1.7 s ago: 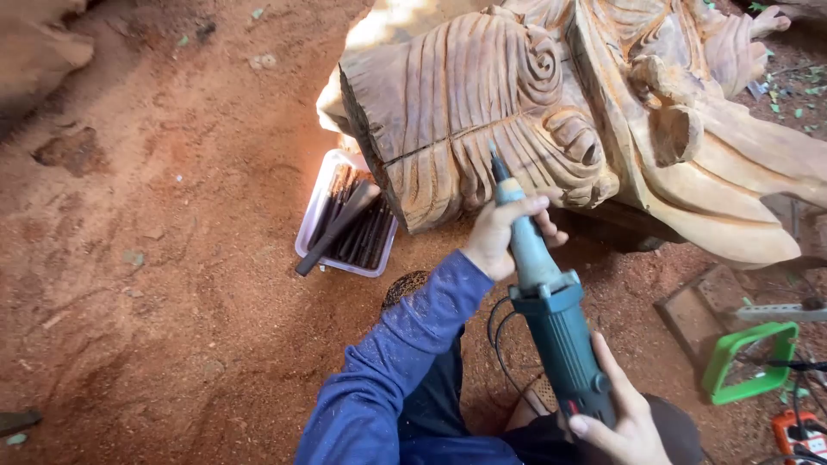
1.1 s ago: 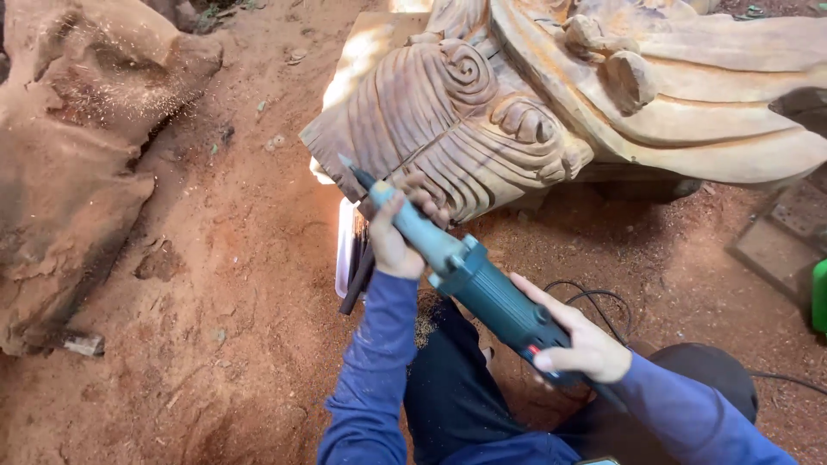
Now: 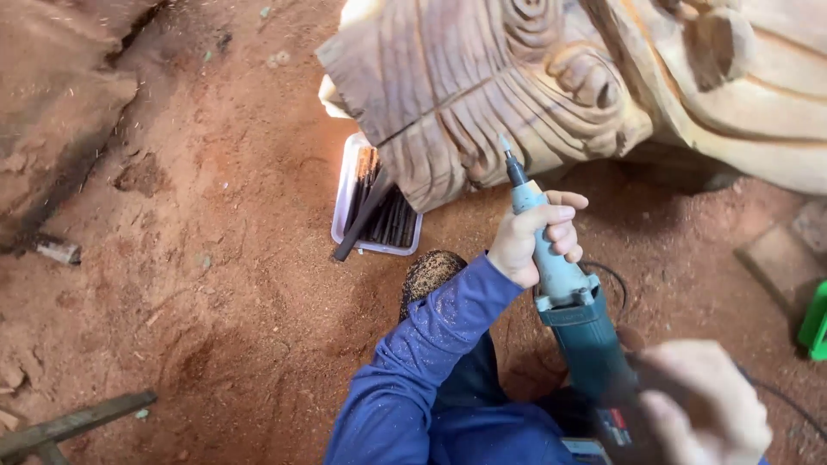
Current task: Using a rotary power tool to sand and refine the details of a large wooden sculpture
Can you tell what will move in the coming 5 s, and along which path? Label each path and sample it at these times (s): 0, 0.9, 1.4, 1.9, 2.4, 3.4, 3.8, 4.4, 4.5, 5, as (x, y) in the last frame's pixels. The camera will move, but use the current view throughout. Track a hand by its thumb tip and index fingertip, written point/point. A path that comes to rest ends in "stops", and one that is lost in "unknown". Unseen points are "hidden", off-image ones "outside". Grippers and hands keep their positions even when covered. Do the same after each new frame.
teal rotary die grinder: (574, 307) (586, 281) (578, 284) (550, 284) (546, 268) (554, 276) (537, 265) (557, 251) (552, 256) (521, 263)
white smartphone: (584, 452) (584, 452) outside outside (668, 464) (655, 442) (651, 449) outside outside outside
left hand: (572, 210)/(582, 204) (556, 194)/(559, 189) (543, 198)/(537, 199) (512, 201)/(515, 204) (500, 191)/(501, 194) (508, 196)/(510, 197) (493, 179)/(500, 188) (522, 169)/(513, 187) (517, 172)/(502, 194) (465, 179)/(463, 196)
right hand: (639, 400)/(654, 355) outside/(657, 450) outside outside (669, 458)/(655, 454) (661, 449)/(675, 432) (668, 454)/(670, 419) outside/(651, 458) outside/(650, 459) outside

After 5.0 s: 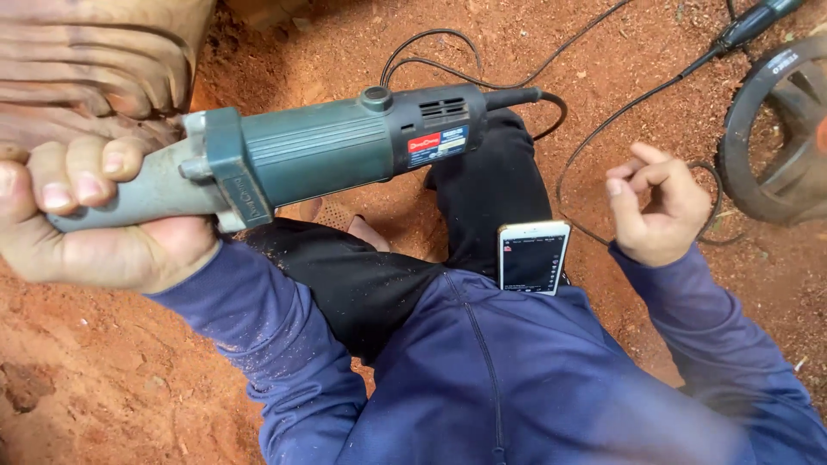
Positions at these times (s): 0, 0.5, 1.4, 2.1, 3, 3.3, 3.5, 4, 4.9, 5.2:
teal rotary die grinder: (240, 168) (363, 104) (352, 80) (271, 76) (316, 84) (350, 67) (372, 59) (361, 84) (264, 106) (276, 99)
left hand: (11, 171)/(33, 193) (192, 38)/(185, 26) (186, 33)/(195, 4) (100, 27)/(125, 11) (141, 46)/outside (179, 41)/outside (203, 36)/outside (179, 27)/outside (88, 26)/outside (101, 29)/(127, 6)
right hand: (617, 177)/(632, 192) (587, 89)/outside (520, 132)/(446, 41) (455, 150)/(350, 57) (490, 172)/(399, 74) (524, 142)/(443, 45) (549, 119)/(471, 25) (514, 152)/(459, 59) (412, 192)/(345, 93) (430, 184)/(368, 82)

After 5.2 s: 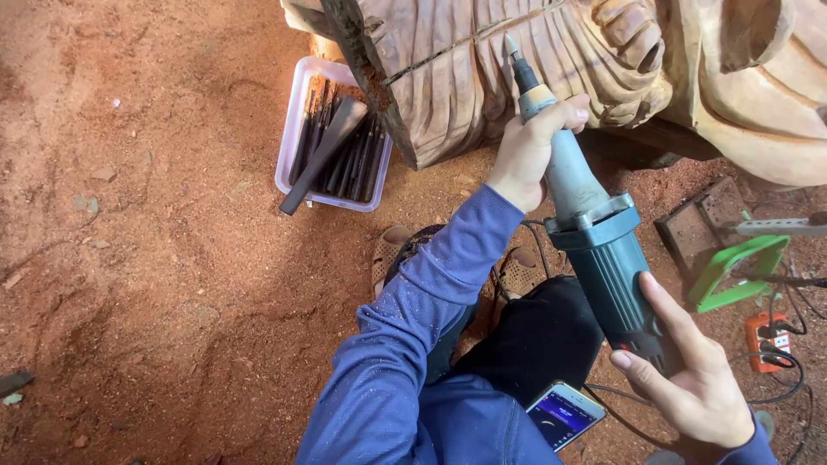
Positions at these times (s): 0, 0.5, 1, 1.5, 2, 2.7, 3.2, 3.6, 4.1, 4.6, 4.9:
teal rotary die grinder: (597, 230) (601, 239) (608, 247) (611, 251) (614, 258) (625, 230) (638, 240) (625, 236) (633, 262) (609, 241) (606, 252)
left hand: (579, 116)/(585, 116) (583, 126)/(582, 130) (585, 137)/(588, 138) (589, 142)/(591, 124) (593, 152)/(595, 158) (598, 103)/(591, 116) (603, 119)/(591, 126) (598, 119)/(584, 131) (599, 143)/(573, 115) (589, 120)/(577, 133) (587, 138)/(574, 152)
right hand: (619, 359)/(647, 278) (627, 366)/(652, 284) (636, 375)/(659, 293) (642, 379)/(664, 298) (647, 387)/(670, 307) (669, 370)/(689, 279) (689, 381)/(705, 289) (673, 375)/(693, 288) (677, 400)/(698, 312) (642, 376)/(671, 293) (638, 384)/(667, 305)

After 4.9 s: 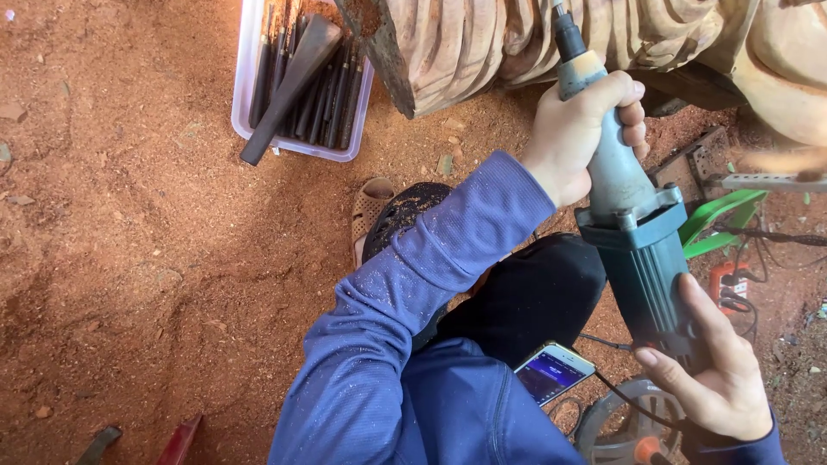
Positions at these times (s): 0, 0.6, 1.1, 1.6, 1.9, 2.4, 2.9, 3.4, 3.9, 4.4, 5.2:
teal rotary die grinder: (634, 226) (631, 238) (627, 245) (627, 256) (629, 258) (631, 257) (625, 255) (617, 254) (618, 259) (613, 264) (620, 268)
left hand: (640, 88)/(620, 105) (635, 108)/(625, 109) (631, 121)/(596, 72) (624, 137)/(591, 94) (623, 142)/(588, 102) (615, 145)/(580, 111) (599, 144)/(567, 114) (588, 146)/(559, 117) (593, 148)/(568, 116) (587, 150)/(572, 118) (597, 150)/(580, 122)
right hand: (646, 360)/(685, 280) (640, 365)/(677, 288) (638, 371)/(672, 294) (640, 381)/(672, 305) (647, 382)/(675, 306) (664, 373)/(681, 297) (666, 369)/(677, 290) (657, 372)/(670, 291) (656, 390)/(670, 303) (645, 396)/(662, 310) (648, 400)/(670, 315)

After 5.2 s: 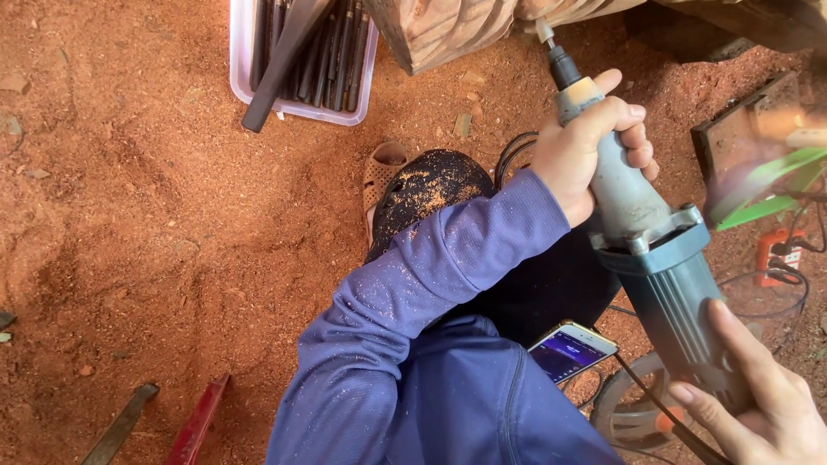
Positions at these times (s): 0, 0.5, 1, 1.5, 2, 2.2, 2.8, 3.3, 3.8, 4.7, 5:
teal rotary die grinder: (655, 251) (669, 250) (680, 238) (661, 208) (666, 206) (674, 208) (681, 216) (672, 176) (681, 166) (688, 194) (688, 201)
left hand: (637, 111)/(619, 75) (662, 107)/(633, 69) (666, 115)/(677, 104) (630, 100)/(631, 103) (645, 103)/(657, 93) (665, 102)/(673, 87) (743, 79)/(754, 37) outside outside (721, 10)/outside (716, 25)/outside
right hand: (676, 394)/(712, 303) (684, 393)/(726, 306) (698, 343)/(731, 278) (696, 312)/(715, 241) (692, 309)/(715, 242) (695, 310)/(723, 243) (654, 320)/(702, 264) (660, 326)/(706, 234) (672, 326)/(727, 227) (686, 337)/(736, 246) (692, 344)/(736, 252)

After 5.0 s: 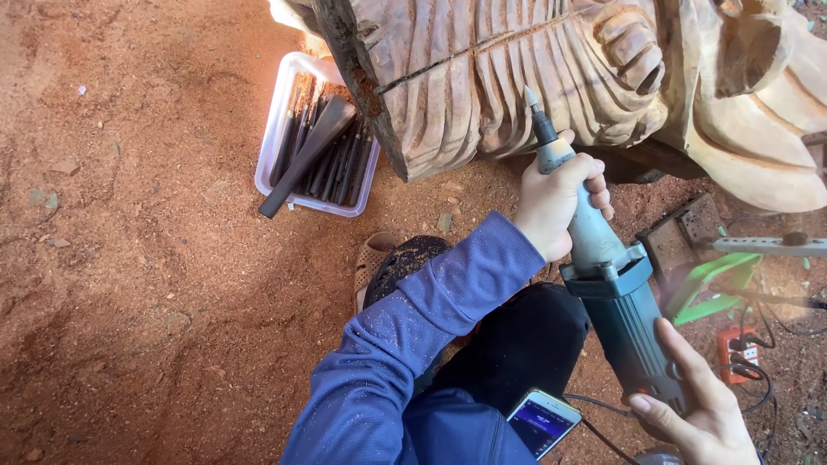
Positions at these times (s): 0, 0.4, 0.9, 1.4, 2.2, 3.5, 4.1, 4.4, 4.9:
teal rotary die grinder: (610, 280) (613, 286) (609, 268) (603, 255) (618, 280) (643, 257) (647, 259) (637, 278) (623, 291)
left hand: (599, 165)/(577, 130) (601, 173)/(574, 140) (613, 136)/(592, 147) (599, 126)/(584, 138) (601, 163)/(584, 131) (619, 133)/(608, 144) (614, 138)/(603, 147) (614, 162)/(591, 153) (602, 188)/(570, 162)
right hand: (635, 404)/(657, 324) (641, 409)/(662, 330) (630, 409)/(656, 329) (629, 398)/(656, 315) (656, 418)/(675, 335) (683, 411)/(697, 321) (695, 405)/(706, 315) (678, 411)/(692, 328) (663, 416)/(669, 340)

